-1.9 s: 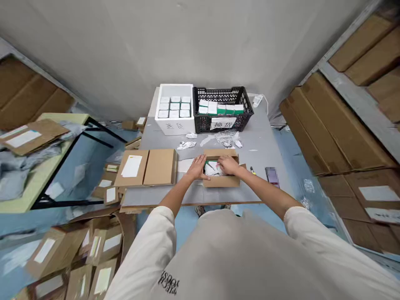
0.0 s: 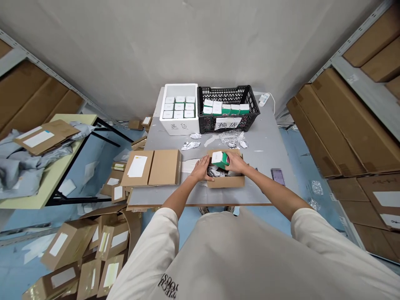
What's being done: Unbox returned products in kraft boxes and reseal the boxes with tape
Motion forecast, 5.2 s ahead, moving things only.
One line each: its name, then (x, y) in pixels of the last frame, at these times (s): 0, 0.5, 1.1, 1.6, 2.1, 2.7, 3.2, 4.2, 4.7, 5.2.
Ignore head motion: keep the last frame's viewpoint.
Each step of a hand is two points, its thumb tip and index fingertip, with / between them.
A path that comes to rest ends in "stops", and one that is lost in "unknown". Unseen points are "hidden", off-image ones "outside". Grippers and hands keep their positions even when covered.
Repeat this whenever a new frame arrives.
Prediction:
open kraft box with paper padding: (226, 171) (225, 170) (222, 170) (223, 169) (226, 168) (225, 165) (222, 155) (203, 144) stops
green and white product box: (219, 160) (251, 132) (254, 154) (256, 154) (256, 154) (256, 154) (256, 154) (256, 154) (254, 155) (252, 158)
left hand: (214, 181)/(211, 157) (215, 181)/(212, 157) (216, 180)/(215, 160) (216, 177)/(212, 159) (217, 179)/(210, 159) (211, 171)/(209, 160) (206, 164)/(205, 159) (196, 163)/(198, 151) (227, 161)/(229, 152) (255, 168)/(251, 155)
right hand: (226, 166)/(223, 154) (254, 138)/(263, 126) (256, 157)/(263, 152) (261, 159)/(263, 152) (244, 168)/(240, 163) (244, 165)/(240, 164) (239, 165)/(237, 155) (222, 157)/(220, 151) (257, 155)/(255, 146) (260, 163)/(258, 150)

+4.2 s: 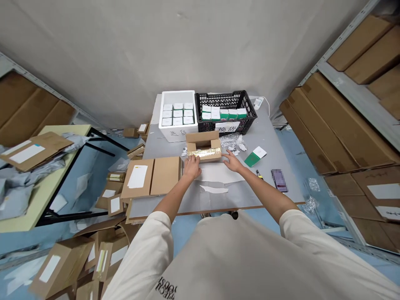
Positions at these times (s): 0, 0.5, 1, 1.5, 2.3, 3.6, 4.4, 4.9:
green and white product box: (255, 157) (256, 157) (254, 160) (244, 165) (239, 171) (240, 170) (238, 171) (241, 173)
left hand: (200, 169)/(200, 157) (230, 165)/(231, 156) (258, 170)/(253, 158) (247, 172)/(241, 159) (241, 178)/(235, 163) (241, 177)/(238, 172) (240, 178)/(239, 172) (240, 177)/(238, 160)
right hand: (224, 161)/(222, 155) (258, 157)/(256, 149) (262, 166)/(259, 152) (251, 172)/(249, 160) (243, 157)/(243, 157) (247, 169)/(243, 169) (241, 173)/(239, 168) (248, 167)/(246, 160)

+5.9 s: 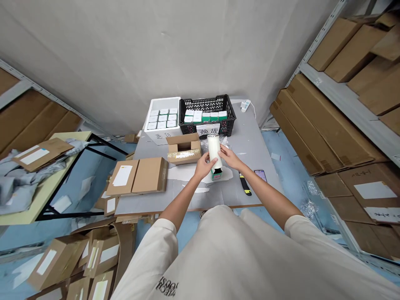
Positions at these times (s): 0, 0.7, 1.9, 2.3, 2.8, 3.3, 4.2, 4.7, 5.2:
cream bottle with silver lid: (214, 149) (214, 149) (214, 146) (213, 146) (203, 150) (198, 152) (220, 153) (214, 153) (214, 157)
right hand: (218, 152)/(215, 143) (218, 152)/(219, 148) (218, 150)/(221, 146) (217, 151)/(218, 146) (205, 153)/(209, 138) (198, 152)/(199, 143) (225, 148)/(228, 140) (218, 152)/(220, 142) (217, 156)/(219, 148)

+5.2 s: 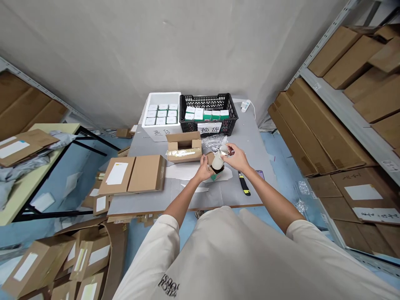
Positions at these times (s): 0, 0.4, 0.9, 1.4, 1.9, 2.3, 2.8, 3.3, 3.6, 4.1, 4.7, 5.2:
green and white product box: (216, 169) (215, 169) (215, 169) (215, 169) (216, 169) (217, 169) (218, 169) (217, 170) (217, 171) (222, 165) (217, 112) (210, 99)
cream bottle with silver lid: (219, 157) (220, 160) (218, 165) (217, 168) hidden hidden hidden hidden hidden hidden hidden hidden
left hand: (214, 173)/(208, 155) (213, 174)/(209, 155) (212, 174)/(209, 156) (213, 174)/(210, 155) (214, 170)/(207, 156) (216, 175)/(216, 166) (218, 174)/(218, 169) (216, 177)/(218, 169) (215, 177)/(218, 169) (219, 168)/(221, 162) (212, 131)/(210, 117) (206, 112)/(206, 101)
right hand: (223, 156)/(224, 148) (222, 164)/(220, 152) (220, 170)/(218, 160) (217, 173)/(219, 166) (223, 168)/(222, 162) (224, 169)/(223, 165) (224, 171)/(223, 168) (224, 175)/(220, 170) (224, 174)/(219, 169) (226, 168)/(225, 162) (219, 119)/(220, 111) (211, 104)/(211, 96)

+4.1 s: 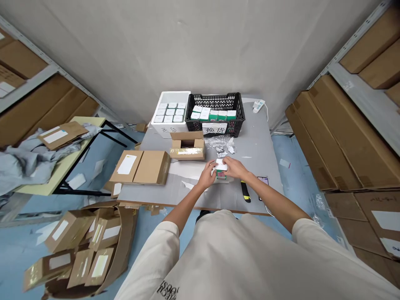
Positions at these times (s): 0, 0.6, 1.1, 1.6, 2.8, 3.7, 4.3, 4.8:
open kraft box with paper padding: (188, 148) (188, 148) (188, 148) (188, 148) (188, 148) (188, 149) (169, 152) (109, 168)
green and white product box: (221, 168) (218, 113) (215, 99) hidden (213, 114) stops
left hand: (215, 171)/(219, 165) (211, 132)/(211, 118) (210, 113)/(211, 101) (207, 120)/(210, 113) (194, 130)/(198, 126) (176, 155)/(172, 149) (154, 164)/(145, 155) (90, 186)/(72, 180)
right hand: (223, 171)/(223, 165) (219, 121)/(221, 113) (216, 104)/(216, 97) unknown

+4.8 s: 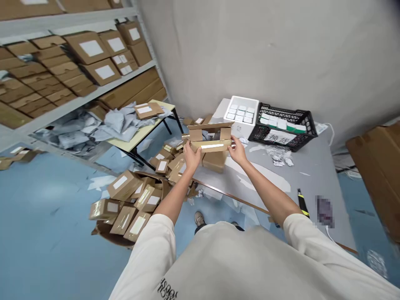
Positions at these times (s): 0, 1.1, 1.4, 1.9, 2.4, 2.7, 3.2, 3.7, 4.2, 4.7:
open kraft box with paper padding: (209, 140) (159, 167) stops
sealed plain kraft box: (214, 160) (214, 160) (216, 154) (215, 156) (227, 159) (243, 168) (260, 175) (259, 174) stops
left hand: (199, 148)/(190, 140) (173, 161)/(169, 153) (198, 158)/(196, 151) (212, 163)/(212, 159) (221, 166)/(220, 158) (236, 172)/(236, 163) (254, 173)/(254, 165) (256, 169)/(252, 160) (256, 160)/(250, 155) (253, 163)/(248, 161)
right hand: (228, 146)/(230, 134) (193, 154)/(191, 150) (216, 152)/(214, 149) (227, 150)/(225, 143) (242, 158)/(242, 153) (261, 172)/(262, 167) (282, 183)/(281, 178) (281, 179)/(280, 171) (282, 168)/(283, 168) (280, 172)/(282, 175)

